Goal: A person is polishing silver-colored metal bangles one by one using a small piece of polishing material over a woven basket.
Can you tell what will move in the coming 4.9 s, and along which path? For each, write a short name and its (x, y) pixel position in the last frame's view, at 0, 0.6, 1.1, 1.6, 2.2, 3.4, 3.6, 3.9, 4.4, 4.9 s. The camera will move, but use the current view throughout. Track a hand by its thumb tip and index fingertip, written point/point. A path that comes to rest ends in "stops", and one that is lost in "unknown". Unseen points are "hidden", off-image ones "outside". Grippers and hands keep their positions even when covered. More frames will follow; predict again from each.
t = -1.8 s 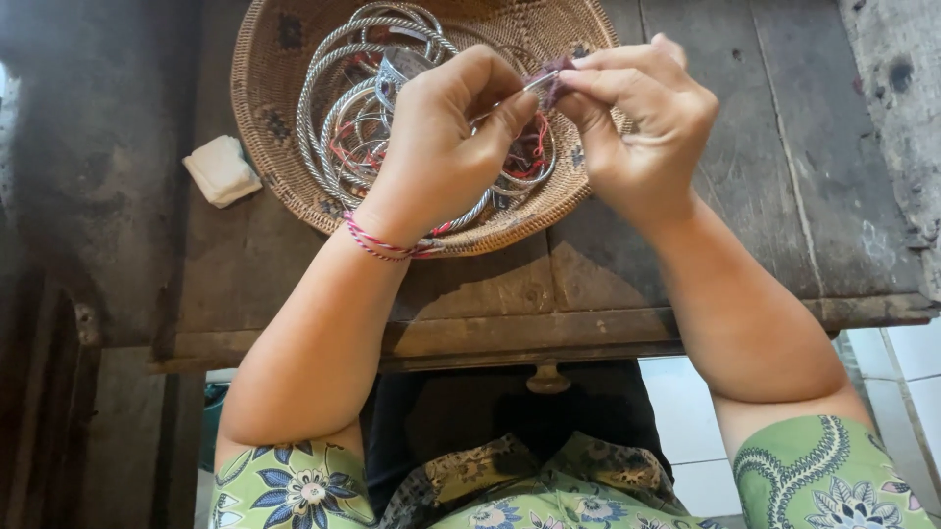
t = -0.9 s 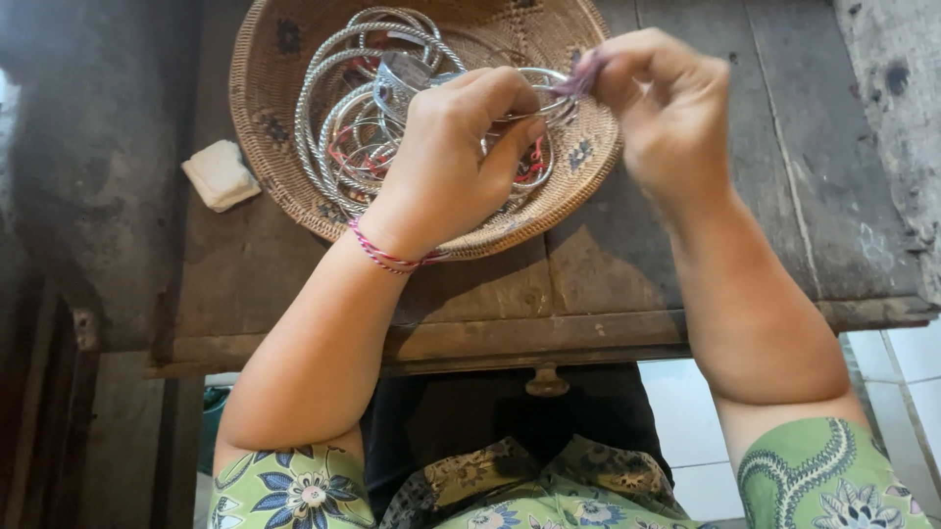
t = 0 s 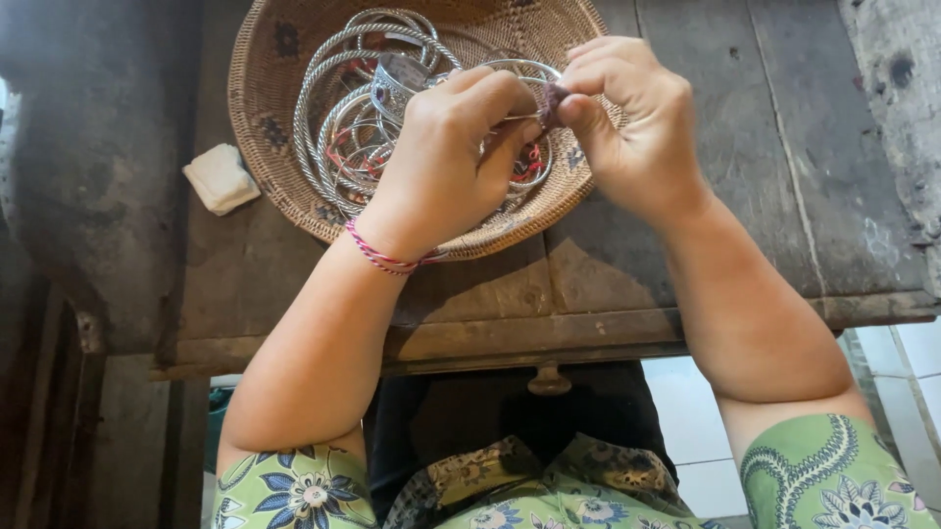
bunch of thin smooth silver bangles: (518, 91) (512, 89) (505, 84) (521, 97) (529, 104) (528, 84) (507, 56) (517, 49) (526, 77) (521, 91)
small purple polishing cloth: (553, 103) (543, 102) (541, 86) (586, 53) (594, 60) (635, 30) (550, 91) (562, 91) (558, 83) (552, 90)
left hand: (523, 122)/(521, 125) (524, 120)/(523, 120) (514, 100)/(499, 105) (526, 114)/(519, 119) (529, 123)/(521, 137) (528, 117)/(519, 126) (528, 113)/(522, 123) (510, 126)/(516, 143) (529, 112)/(510, 125) (528, 110)/(505, 125)
right hand: (566, 106)/(557, 104) (558, 102)/(553, 97) (543, 91)/(551, 77) (593, 49)/(595, 49) (603, 53)/(586, 69) (636, 32)/(613, 48) (565, 97)/(554, 71) (577, 90)/(568, 89) (570, 85)/(565, 60) (548, 94)/(554, 60)

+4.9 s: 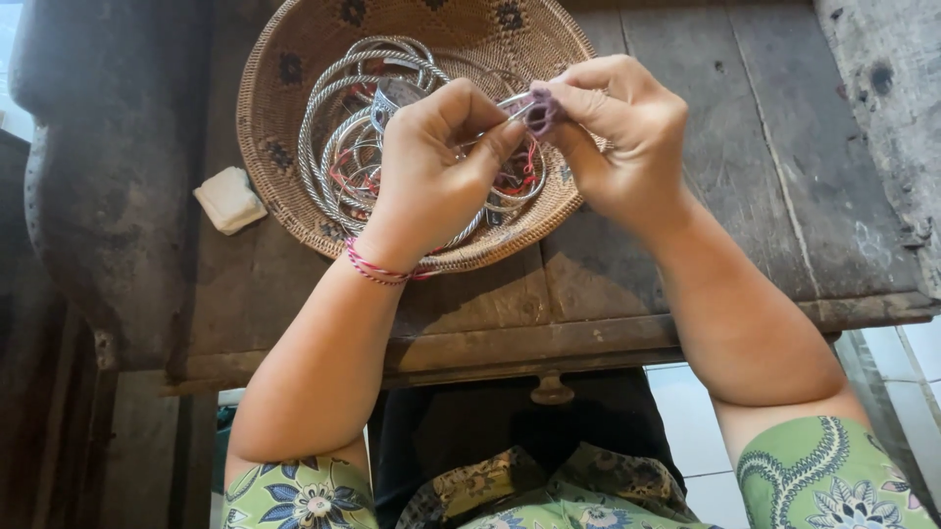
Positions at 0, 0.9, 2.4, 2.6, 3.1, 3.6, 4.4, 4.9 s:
small purple polishing cloth: (541, 112) (546, 112) (549, 107) (553, 108) (578, 90) (549, 116) (552, 105) (573, 85)
left hand: (519, 131)/(498, 145) (525, 146)/(505, 159) (513, 128)/(494, 144) (522, 140)/(501, 152) (528, 151)/(511, 163) stops
right hand: (538, 115)/(542, 84) (550, 122)/(532, 120) (540, 109)/(540, 92) (553, 112)/(539, 109) (581, 89)/(561, 114) (561, 106)/(549, 124) (554, 111)/(547, 109) (571, 90)/(568, 93)

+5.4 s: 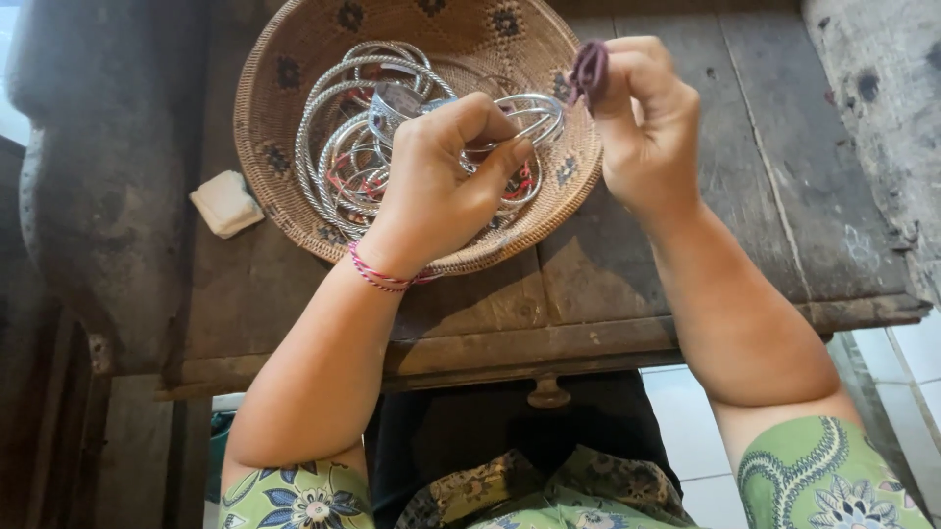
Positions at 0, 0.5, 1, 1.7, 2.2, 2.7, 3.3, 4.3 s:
small purple polishing cloth: (588, 72) (550, 92) (564, 88) (545, 111) (567, 90) (544, 119) (566, 96) (532, 118)
left hand: (521, 148)/(503, 159) (511, 131)/(491, 148) (524, 145)/(502, 157) (517, 146)/(502, 155) (527, 155)/(513, 169) (523, 149)/(507, 163) (526, 147)/(510, 160) (506, 135)/(497, 146)
right hand: (594, 74)/(576, 91) (550, 101)/(546, 81) (563, 90)/(551, 99) (549, 115)/(542, 115) (573, 108)/(574, 119) (557, 107)/(539, 122) (571, 87)/(566, 117) (529, 130)/(531, 100)

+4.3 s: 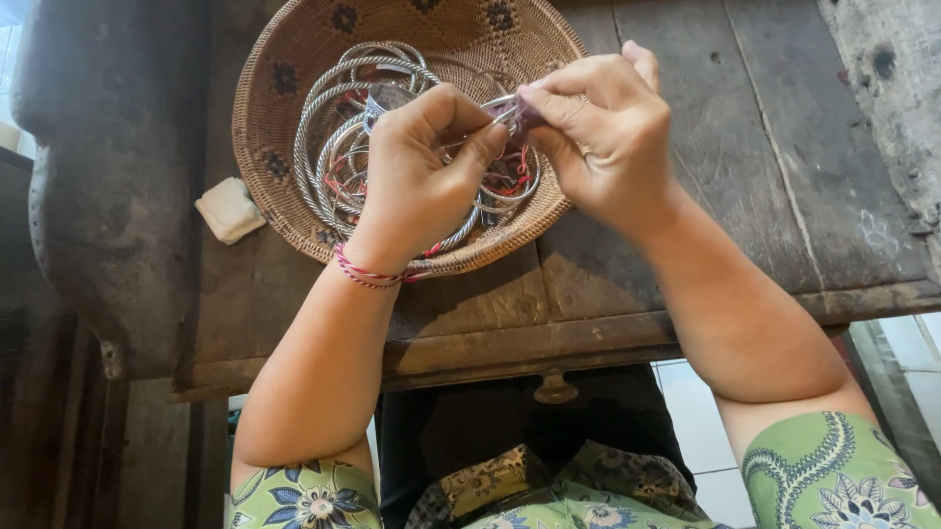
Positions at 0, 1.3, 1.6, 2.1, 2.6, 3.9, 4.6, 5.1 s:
small purple polishing cloth: (525, 115) (552, 100) (522, 121) (531, 112) (547, 100) (532, 123) (560, 105) (542, 126)
left hand: (499, 133)/(489, 145) (516, 149)/(506, 162) (511, 145)/(496, 158) (504, 130)/(492, 141) (500, 123)/(482, 141) (504, 120)/(484, 136) (516, 147)/(504, 155) (513, 146)/(496, 162)
right hand: (522, 128)/(523, 97) (576, 115)/(546, 116) (535, 123)/(522, 119) (544, 108)/(527, 87) (551, 93)/(548, 69) (542, 96)/(545, 96) (558, 84)/(558, 118) (542, 103)/(537, 123)

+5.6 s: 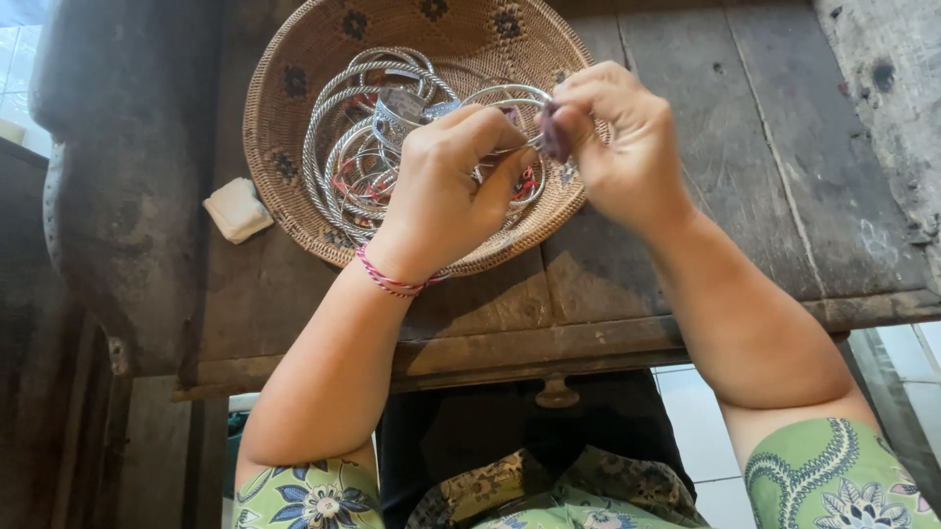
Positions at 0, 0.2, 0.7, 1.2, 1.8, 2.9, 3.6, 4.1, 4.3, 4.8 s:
small purple polishing cloth: (553, 131) (579, 90) (544, 132) (556, 121) (528, 120) (535, 134) (568, 101) (574, 93) (533, 127) (537, 126)
left hand: (524, 152)/(514, 162) (524, 146)/(507, 163) (525, 148)/(516, 153) (520, 146)/(513, 153) (507, 130)/(493, 140) (521, 146)/(508, 155) (518, 141)/(512, 149) stops
right hand: (554, 112)/(547, 123) (585, 81)/(578, 106) (552, 118)/(540, 128) (554, 101)/(553, 134) (531, 126)/(523, 100) (544, 129)/(537, 136) (575, 79)/(571, 99) (581, 71)/(575, 93) (542, 126)/(528, 111) (541, 126)/(529, 109)

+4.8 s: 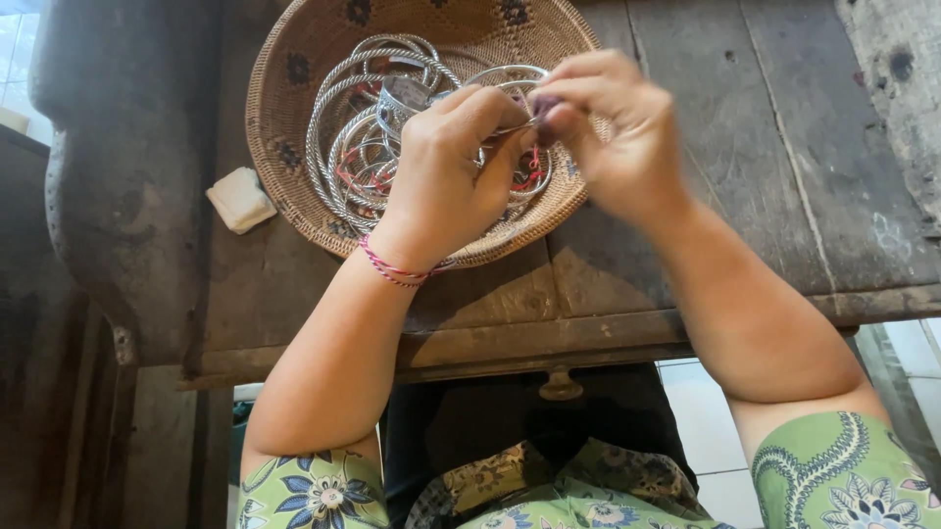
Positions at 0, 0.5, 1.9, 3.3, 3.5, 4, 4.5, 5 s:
small purple polishing cloth: (544, 115) (546, 108) (569, 83) (552, 115) (594, 67) (579, 80) (535, 101) (573, 80)
left hand: (522, 129)/(513, 141) (525, 132)/(514, 142) (520, 126)/(502, 138) (529, 139)/(514, 147) (525, 133)/(512, 142) (527, 135)/(513, 148) (512, 114)/(496, 126) (525, 131)/(508, 140)
right hand: (548, 115)/(535, 98) (546, 100)/(537, 98) (576, 82)/(564, 75) (561, 97)/(550, 118) (597, 53)/(591, 78) (580, 69)/(576, 99) (541, 113)/(532, 76) (577, 65)/(573, 70)

